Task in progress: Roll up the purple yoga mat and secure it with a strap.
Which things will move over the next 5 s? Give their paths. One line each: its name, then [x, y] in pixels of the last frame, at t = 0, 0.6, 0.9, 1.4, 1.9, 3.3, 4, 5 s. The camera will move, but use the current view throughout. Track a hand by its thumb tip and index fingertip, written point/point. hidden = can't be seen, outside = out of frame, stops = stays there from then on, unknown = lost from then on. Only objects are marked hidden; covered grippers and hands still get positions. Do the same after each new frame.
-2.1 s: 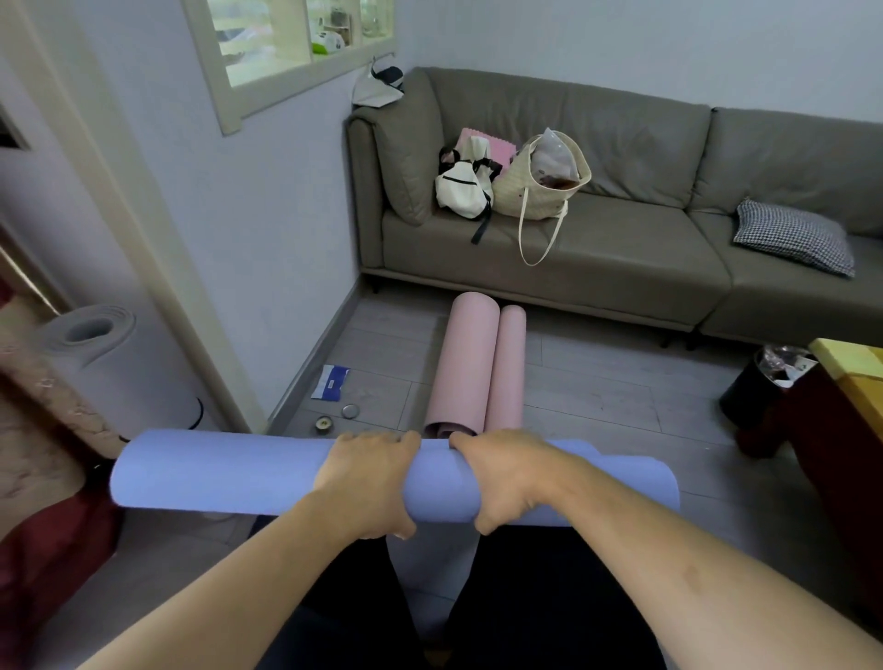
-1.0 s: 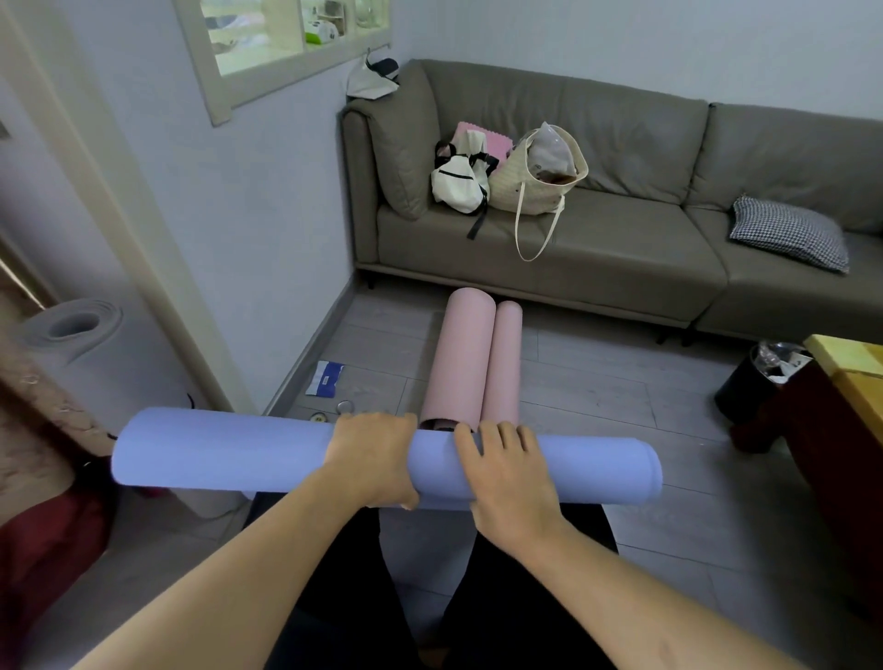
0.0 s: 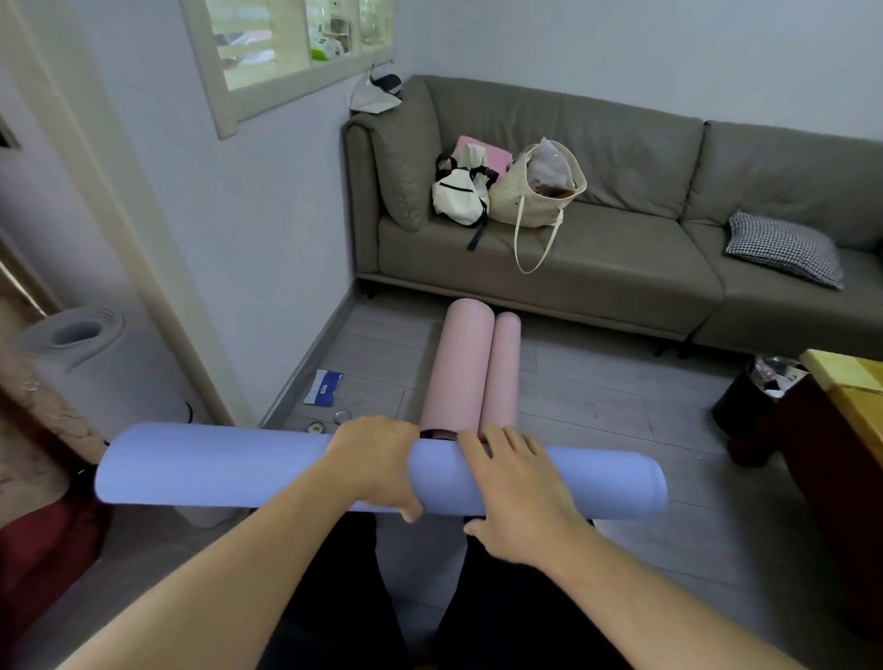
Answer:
purple yoga mat: [389, 474] [386, 459] [389, 457] [401, 466] [395, 477] [380, 486] stops
left hand: [413, 511]/[409, 463] [399, 491]/[406, 442] [398, 489]/[405, 434] [409, 503]/[404, 444] [412, 526]/[417, 455] [418, 536]/[410, 471] [418, 538]/[418, 476] [488, 528]/[481, 455]
right hand: [475, 530]/[467, 444] [479, 512]/[471, 443] [483, 491]/[470, 439] [500, 495]/[481, 438] [480, 530]/[475, 474] [473, 532]/[466, 485] [504, 553]/[487, 447] [666, 434]/[616, 454]

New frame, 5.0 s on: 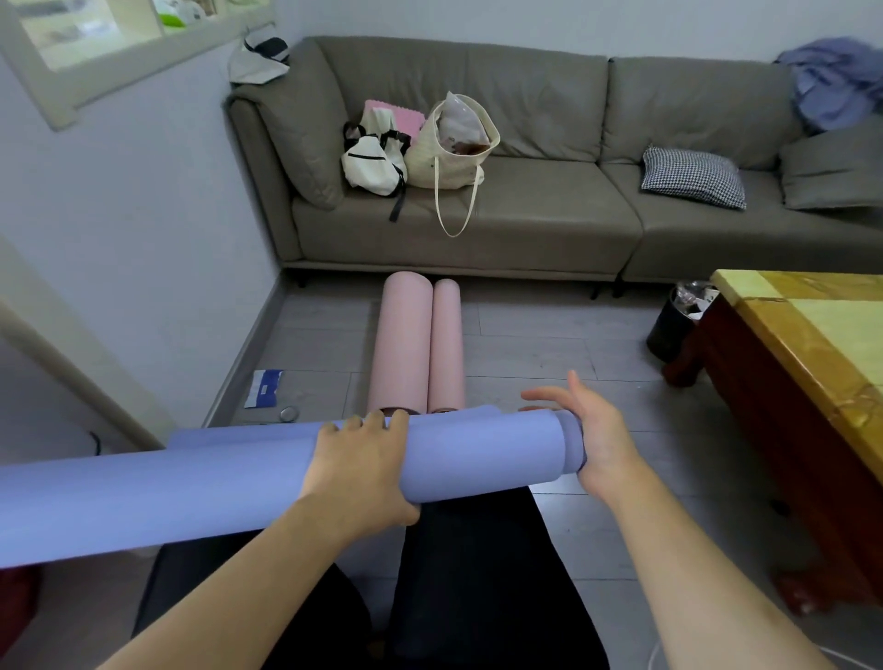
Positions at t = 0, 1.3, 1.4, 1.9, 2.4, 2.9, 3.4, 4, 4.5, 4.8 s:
purple yoga mat: [290, 483] [273, 493] [272, 496] [269, 503] [259, 507] [260, 511] [229, 523] [290, 498] [295, 491] [294, 482]
left hand: [409, 499]/[397, 429] [432, 522]/[404, 458] [437, 516]/[404, 453] [432, 513]/[392, 451] [433, 505]/[385, 440] [440, 516]/[388, 451] [394, 542]/[378, 463] [296, 547]/[291, 471] [288, 545]/[290, 467] [297, 522]/[286, 480]
right hand: [571, 374]/[530, 402] [541, 409]/[537, 427] [535, 402]/[531, 415] [541, 392]/[505, 392] [534, 387]/[502, 394] [521, 393]/[483, 421] [430, 527]/[408, 457] [475, 506]/[466, 439] [386, 508]/[381, 459] [370, 524]/[358, 433]

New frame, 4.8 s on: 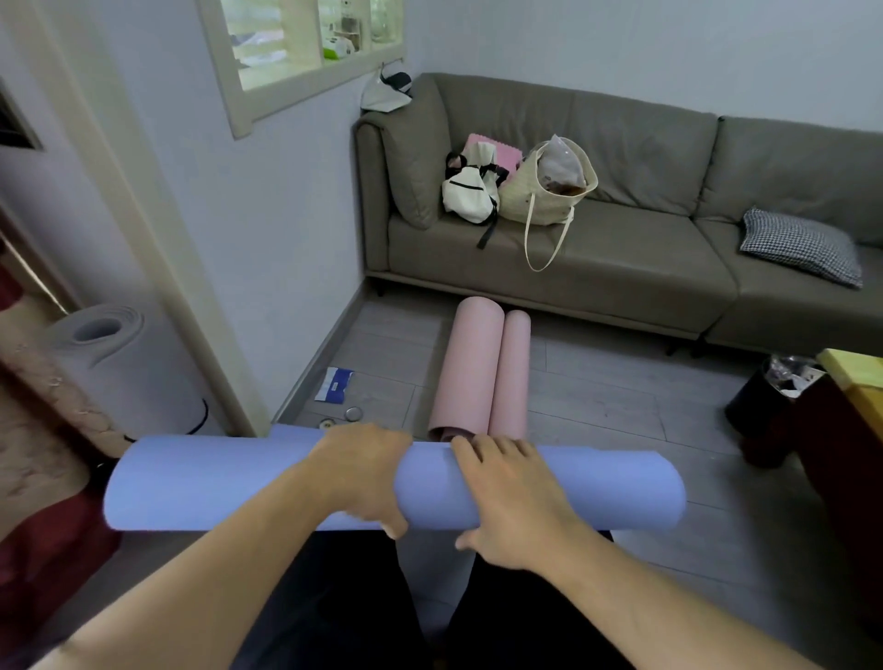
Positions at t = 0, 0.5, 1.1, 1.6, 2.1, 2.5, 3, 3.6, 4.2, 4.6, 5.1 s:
purple yoga mat: [397, 485] [397, 473] [412, 484] [405, 501] [406, 495] [406, 483] [403, 470] [413, 470] [412, 470] [406, 475] [399, 451]
left hand: [397, 524]/[392, 481] [385, 506]/[382, 444] [396, 523]/[390, 457] [410, 570]/[401, 498] [407, 533]/[408, 463] [416, 526]/[405, 458] [407, 506]/[408, 441] [406, 501]/[410, 442] [420, 532]/[417, 463] [432, 518]/[417, 449] [413, 492]/[411, 431]
right hand: [462, 542]/[460, 450] [454, 523]/[456, 440] [509, 525]/[488, 447] [486, 555]/[482, 491] [480, 544]/[472, 475] [480, 541]/[475, 455] [474, 514]/[461, 433] [509, 513]/[480, 436] [482, 542]/[468, 472] [490, 527]/[475, 448] [476, 507]/[465, 432]

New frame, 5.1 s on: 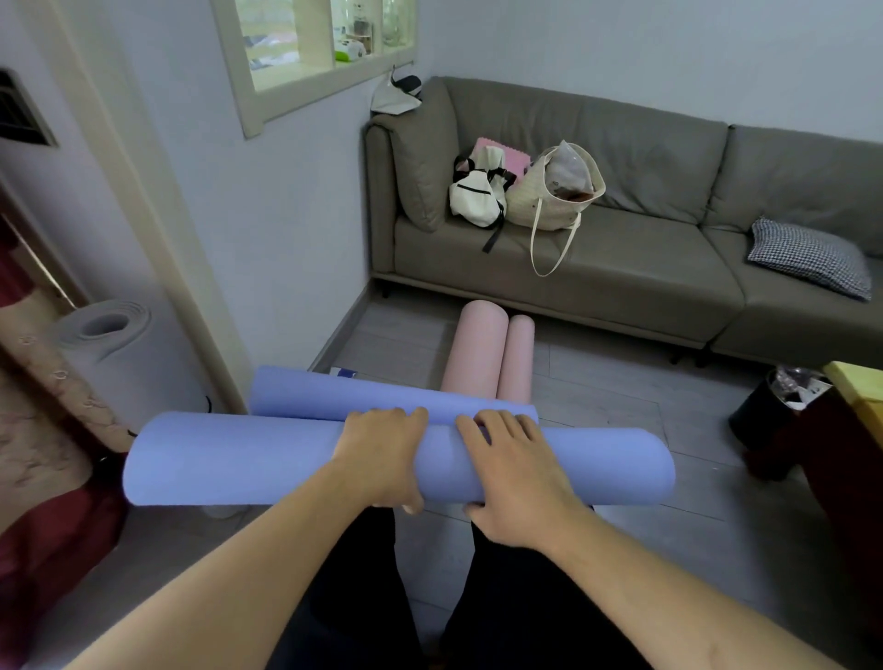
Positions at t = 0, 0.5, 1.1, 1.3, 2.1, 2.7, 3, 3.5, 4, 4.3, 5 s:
purple yoga mat: [400, 453] [403, 477] [399, 455] [401, 452] [397, 465] [403, 453] [402, 448] [412, 448] [398, 459] [395, 458] [403, 464]
left hand: [413, 494]/[412, 434] [417, 541]/[415, 466] [424, 520]/[413, 448] [413, 506]/[418, 436] [428, 541]/[417, 467] [423, 520]/[415, 450] [406, 504]/[413, 435] [424, 493]/[414, 424] [417, 530]/[412, 450] [421, 524]/[404, 453] [417, 534]/[416, 454]
right hand: [476, 512]/[466, 436] [499, 525]/[471, 467] [482, 541]/[469, 446] [485, 507]/[467, 445] [495, 535]/[473, 472] [472, 542]/[462, 440] [475, 511]/[466, 452] [482, 509]/[478, 411] [471, 535]/[471, 465] [459, 542]/[455, 427] [470, 540]/[459, 460]

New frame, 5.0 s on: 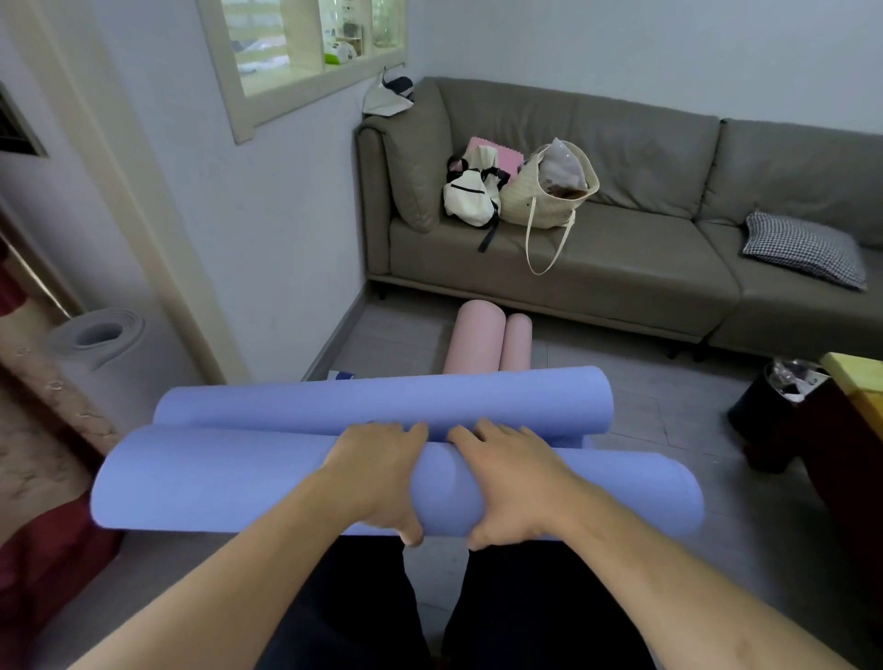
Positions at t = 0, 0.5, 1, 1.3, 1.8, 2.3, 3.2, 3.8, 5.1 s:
purple yoga mat: [400, 467] [396, 465] [392, 447] [392, 449] [393, 443] [385, 464] [388, 461] [386, 451] [389, 432]
left hand: [415, 536]/[413, 456] [412, 538]/[408, 462] [417, 510]/[410, 392] [437, 504]/[415, 414] [400, 493]/[400, 428] [421, 541]/[408, 441] [427, 530]/[404, 411] [431, 508]/[398, 369] [409, 483]/[402, 368]
right hand: [468, 542]/[456, 461] [479, 422]/[466, 367] [428, 495]/[440, 423] [469, 516]/[452, 437] [459, 508]/[451, 414] [462, 528]/[449, 451] [442, 446]/[453, 360] [436, 497]/[427, 433] [468, 479]/[446, 414]

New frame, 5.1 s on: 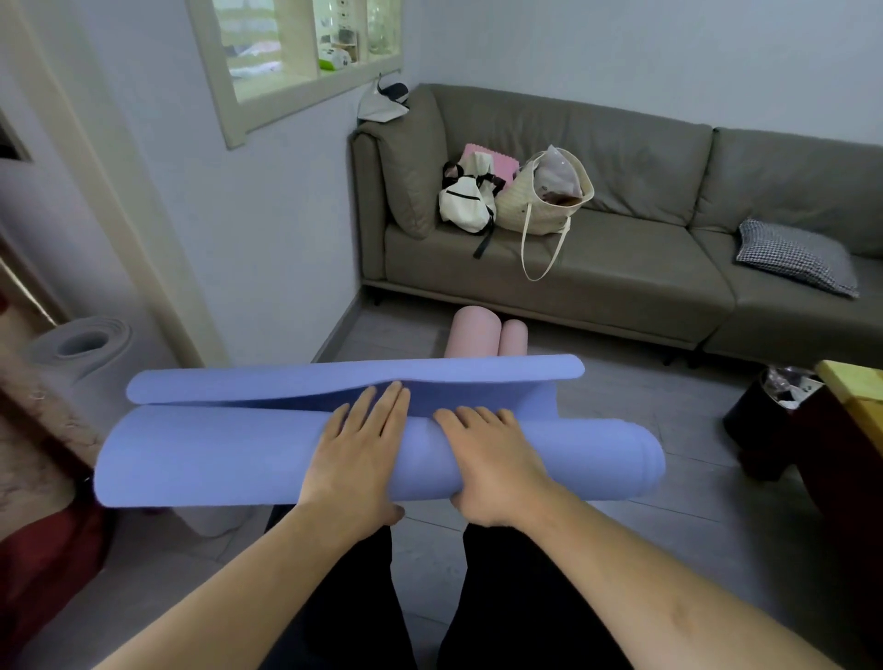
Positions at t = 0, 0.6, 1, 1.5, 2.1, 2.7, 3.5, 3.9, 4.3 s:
purple yoga mat: [382, 445] [381, 468] [383, 458] [391, 469] [392, 463] [395, 458] [382, 439] [484, 383] [477, 384]
left hand: [403, 498]/[396, 380] [386, 537]/[396, 447] [387, 554]/[392, 442] [396, 546]/[405, 452] [412, 526]/[410, 435] [403, 494]/[403, 443] [422, 490]/[426, 408] [454, 439]/[446, 356] [465, 443]/[457, 368]
right hand: [463, 493]/[441, 426] [452, 537]/[443, 430] [449, 510]/[436, 440] [462, 429]/[456, 383] [480, 404]/[479, 413] [453, 526]/[448, 436] [541, 392]/[543, 367] [622, 343]/[615, 298] [470, 367]/[471, 343]

